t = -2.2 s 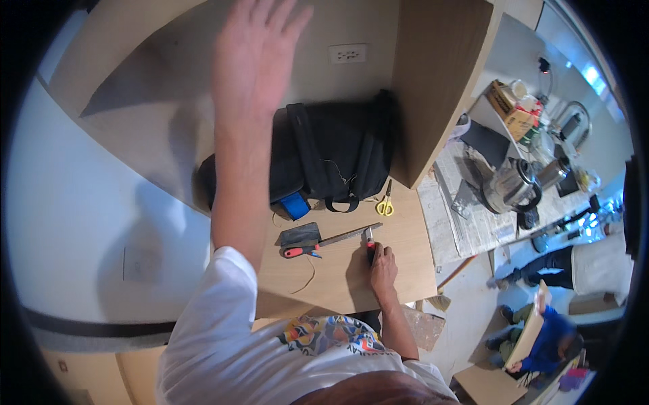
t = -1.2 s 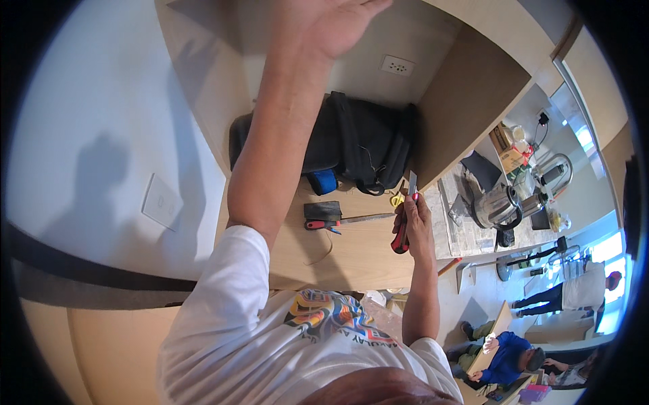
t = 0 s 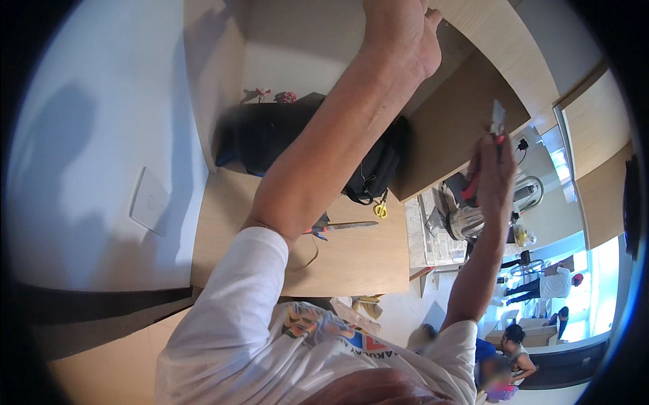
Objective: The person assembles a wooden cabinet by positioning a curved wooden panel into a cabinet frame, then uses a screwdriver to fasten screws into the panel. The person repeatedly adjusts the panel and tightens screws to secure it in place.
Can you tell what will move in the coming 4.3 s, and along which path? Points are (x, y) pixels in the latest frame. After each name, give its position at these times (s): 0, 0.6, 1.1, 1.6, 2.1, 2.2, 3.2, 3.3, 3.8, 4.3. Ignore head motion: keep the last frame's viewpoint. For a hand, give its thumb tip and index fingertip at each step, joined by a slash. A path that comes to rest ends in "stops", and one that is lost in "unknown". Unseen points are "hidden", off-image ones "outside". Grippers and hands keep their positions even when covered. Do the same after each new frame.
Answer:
red and black utility knife: (485, 157) (486, 31) outside (473, 6) outside outside (475, 10) (487, 18) (423, 101) (471, 76)
left hand: outside (258, 152)/(251, 144) (257, 176)/(249, 175) (256, 177)/(254, 180) (254, 178)/(254, 180) (255, 178)/(257, 181) (256, 175)/(258, 179) (256, 175)/(257, 178) (241, 187)/(233, 184) (234, 205)/(229, 200)
right hand: (488, 134)/(480, 128) (459, 18)/(459, 9) outside (474, 15)/(471, 7) (481, 8)/outside (476, 5)/outside (476, 12)/(471, 0) (481, 24)/(476, 10) (445, 76)/(436, 68) (497, 70)/(503, 70)

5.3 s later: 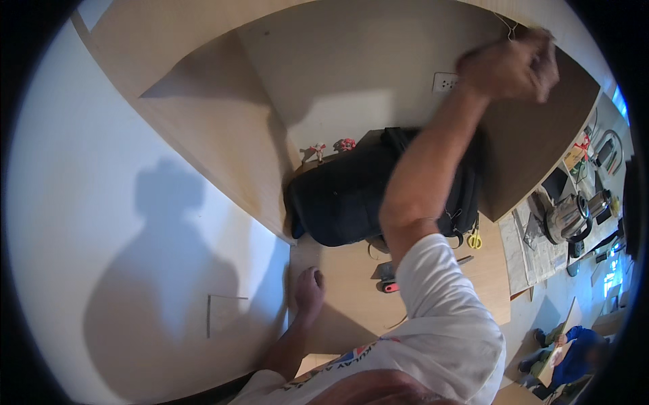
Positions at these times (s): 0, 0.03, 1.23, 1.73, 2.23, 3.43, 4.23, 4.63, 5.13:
red and black utility knife: (492, 53) (479, 44) (485, 34) (511, 52) hidden (514, 42) (296, 30) (426, 28) (429, 277)
left hand: (319, 273)/(316, 270) (319, 273)/(316, 270) (317, 272)/(314, 268) (317, 271)/(313, 267) (316, 276)/(312, 273) (316, 275)/(313, 270) (315, 271)/(312, 267) (316, 271)/(314, 266) (314, 99)/(309, 88)
right hand: (522, 34)/(526, 30) (497, 25)/(502, 22) (493, 15)/(500, 14) (531, 33)/(543, 32) (500, 12)/(511, 11) (544, 36)/(546, 34) (311, 11)/outside (424, 5)/outside (406, 231)/(401, 237)

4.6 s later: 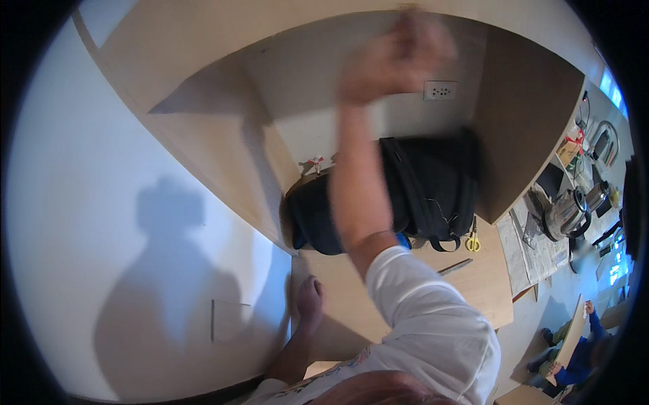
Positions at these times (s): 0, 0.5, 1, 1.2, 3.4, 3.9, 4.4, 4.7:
red and black utility knife: (390, 46) (420, 279) (442, 294) (440, 292) (456, 289) stops
left hand: (318, 281)/(315, 277) (306, 115)/(303, 105) outside outside unknown
right hand: (400, 21)/(407, 13) (402, 237)/(398, 244) (424, 269)/(428, 264) (423, 272)/(426, 262) unknown

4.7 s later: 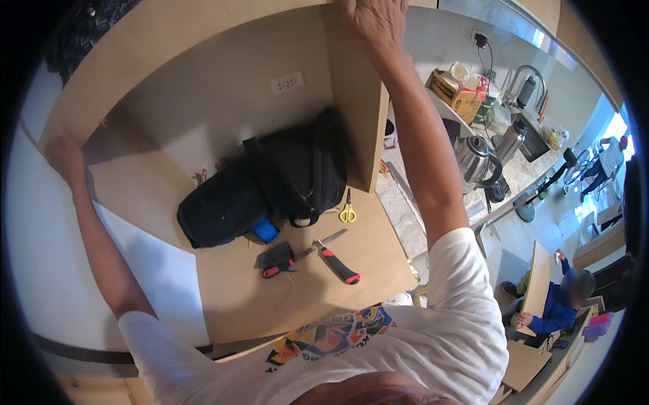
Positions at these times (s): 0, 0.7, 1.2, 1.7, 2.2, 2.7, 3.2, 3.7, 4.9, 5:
rectangular plywood panel: hidden hidden hidden hidden hidden (573, 215) (573, 215) (540, 237) (440, 366) (412, 352)
left hand: (64, 132)/(50, 140) (68, 133)/(57, 131) (120, 185)/(114, 178) (189, 245)/(194, 239) (277, 307)/(278, 306) (398, 333)/(399, 328) (485, 324)/(482, 317) (518, 304)/(508, 303) outside/(312, 399) (262, 396)/(267, 381)
right hand: outside outside (80, 162)/(59, 149) (103, 200)/(95, 183) (310, 324)/(313, 318) (491, 310)/(496, 305) (572, 239)/(560, 243) (562, 207)/(559, 211) (525, 356)/(525, 333) (482, 373)/(487, 347)

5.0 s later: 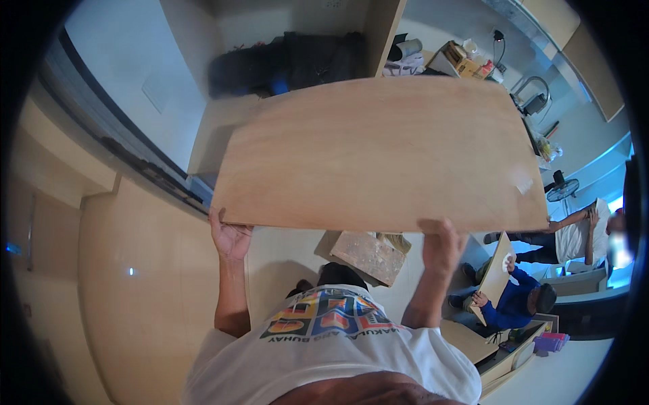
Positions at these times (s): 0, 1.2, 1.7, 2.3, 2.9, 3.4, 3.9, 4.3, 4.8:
rectangular plywood panel: (380, 154) (282, 4) (286, 9) (309, 80) (280, 190) (416, 334) (423, 324) (452, 326) (444, 346)
left hand: (217, 211)/(230, 197) (197, 30)/(202, 26) (200, 32)/(203, 28) (166, 134)/(177, 118) (251, 173)/(266, 169) (320, 279)/(323, 282) (249, 237)/(250, 234) (292, 259)/(289, 253) (333, 266)/(328, 261)
right hand: (447, 221)/(451, 199) (331, 8)/(329, 7) (329, 14)/(328, 13) (322, 100)/(334, 88) (477, 330)/(506, 308) outside (415, 336)/(429, 334) (441, 339)/(447, 342) (434, 363)/(437, 364)

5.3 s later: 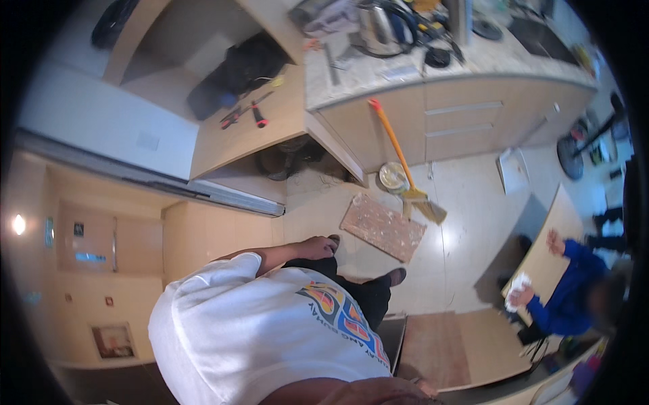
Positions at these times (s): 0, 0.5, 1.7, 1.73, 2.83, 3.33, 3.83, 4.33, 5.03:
red and black utility knife: (258, 115) (258, 115) (236, 97) (236, 96) (147, 96) (245, 131) (159, 102) (139, 103) (132, 94)
rectangular plywood panel: (431, 349) (411, 337) hidden hidden hidden hidden hidden hidden hidden
left hand: (331, 259)/(332, 250) (287, 230)/(292, 228) (128, 68)/(136, 56) (131, 66)/(140, 55) (127, 89)/(126, 85) (215, 140)/(218, 141) (123, 95)/(118, 91) (125, 76)/(121, 71) (127, 74)/(125, 68)
right hand: (427, 358)/(430, 360) (400, 233)/(409, 226) (231, 93)/(233, 93) (231, 91)/(232, 90) (141, 87)/(142, 89) (237, 126)/(241, 127) (157, 95)/(158, 95) (139, 94)/(139, 97) (131, 87)/(131, 89)

